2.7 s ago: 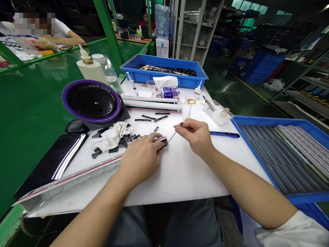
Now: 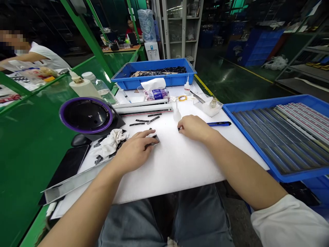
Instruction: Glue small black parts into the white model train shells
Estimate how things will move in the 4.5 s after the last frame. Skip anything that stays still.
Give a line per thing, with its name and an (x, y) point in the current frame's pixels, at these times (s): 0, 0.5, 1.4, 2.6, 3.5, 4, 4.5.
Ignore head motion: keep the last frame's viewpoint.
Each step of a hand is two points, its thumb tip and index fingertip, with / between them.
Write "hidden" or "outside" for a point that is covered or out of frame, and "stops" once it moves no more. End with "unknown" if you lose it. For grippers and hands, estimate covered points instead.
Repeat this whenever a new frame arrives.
white model train shell with red stripe: (100, 169) (105, 172) (145, 161) (154, 156) (147, 161) (157, 160) (158, 160)
small black plastic part: (179, 129) (183, 125) (144, 138) hidden hidden hidden hidden
small white glue bottle with long nozzle: (177, 114) (177, 114) (177, 114) (177, 114) (117, 106) (116, 165) (114, 168)
left hand: (152, 145)/(159, 143) (155, 147)/(158, 142) (101, 193)/(97, 170) (109, 182)/(116, 173) (118, 176)/(113, 177) (119, 178)/(113, 178) (119, 177)/(115, 172)
right hand: (183, 130)/(179, 130) (185, 124)/(183, 127) (151, 137)/(151, 138) unknown

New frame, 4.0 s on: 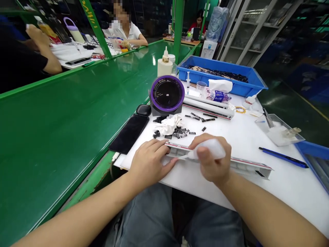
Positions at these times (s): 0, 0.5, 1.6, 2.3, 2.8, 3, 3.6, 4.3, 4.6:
white model train shell with red stripe: (221, 162) (222, 162) (221, 162) (221, 162) (221, 162) (222, 162) (211, 156) (204, 154) (206, 155)
small white glue bottle with long nozzle: (209, 150) (196, 151) (194, 149) (195, 149) (195, 149) (196, 149) (275, 109) (233, 125) (233, 125)
right hand: (197, 145)/(193, 149) (181, 148)/(179, 154) (180, 145)/(179, 153) (181, 146)/(182, 155) (182, 145)/(183, 154) (182, 147)/(181, 154) (278, 111)/(268, 105) (236, 129)/(235, 122) (321, 108)/(317, 111)

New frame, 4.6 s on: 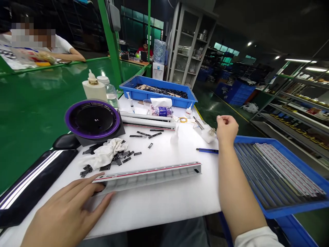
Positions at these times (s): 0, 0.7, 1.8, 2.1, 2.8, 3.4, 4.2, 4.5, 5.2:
white model train shell with red stripe: (151, 177) (155, 177) (150, 184) (149, 179) (151, 179) (158, 184) (150, 180) (149, 178) (144, 180)
thin needle applicator: (216, 126) hidden hidden (221, 108) (236, 125) (102, 199) (215, 123) (220, 126) hidden
right hand: (217, 116)/(217, 118) (224, 123)/(222, 129) unknown

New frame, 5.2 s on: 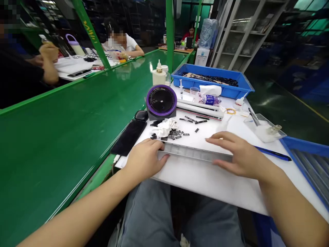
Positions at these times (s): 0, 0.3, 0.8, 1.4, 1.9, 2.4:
right hand: (215, 161)/(207, 142) (214, 167)/(201, 147) (213, 165)/(204, 148) (214, 166)/(203, 148) (214, 167)/(204, 148) (222, 148)/(211, 141)

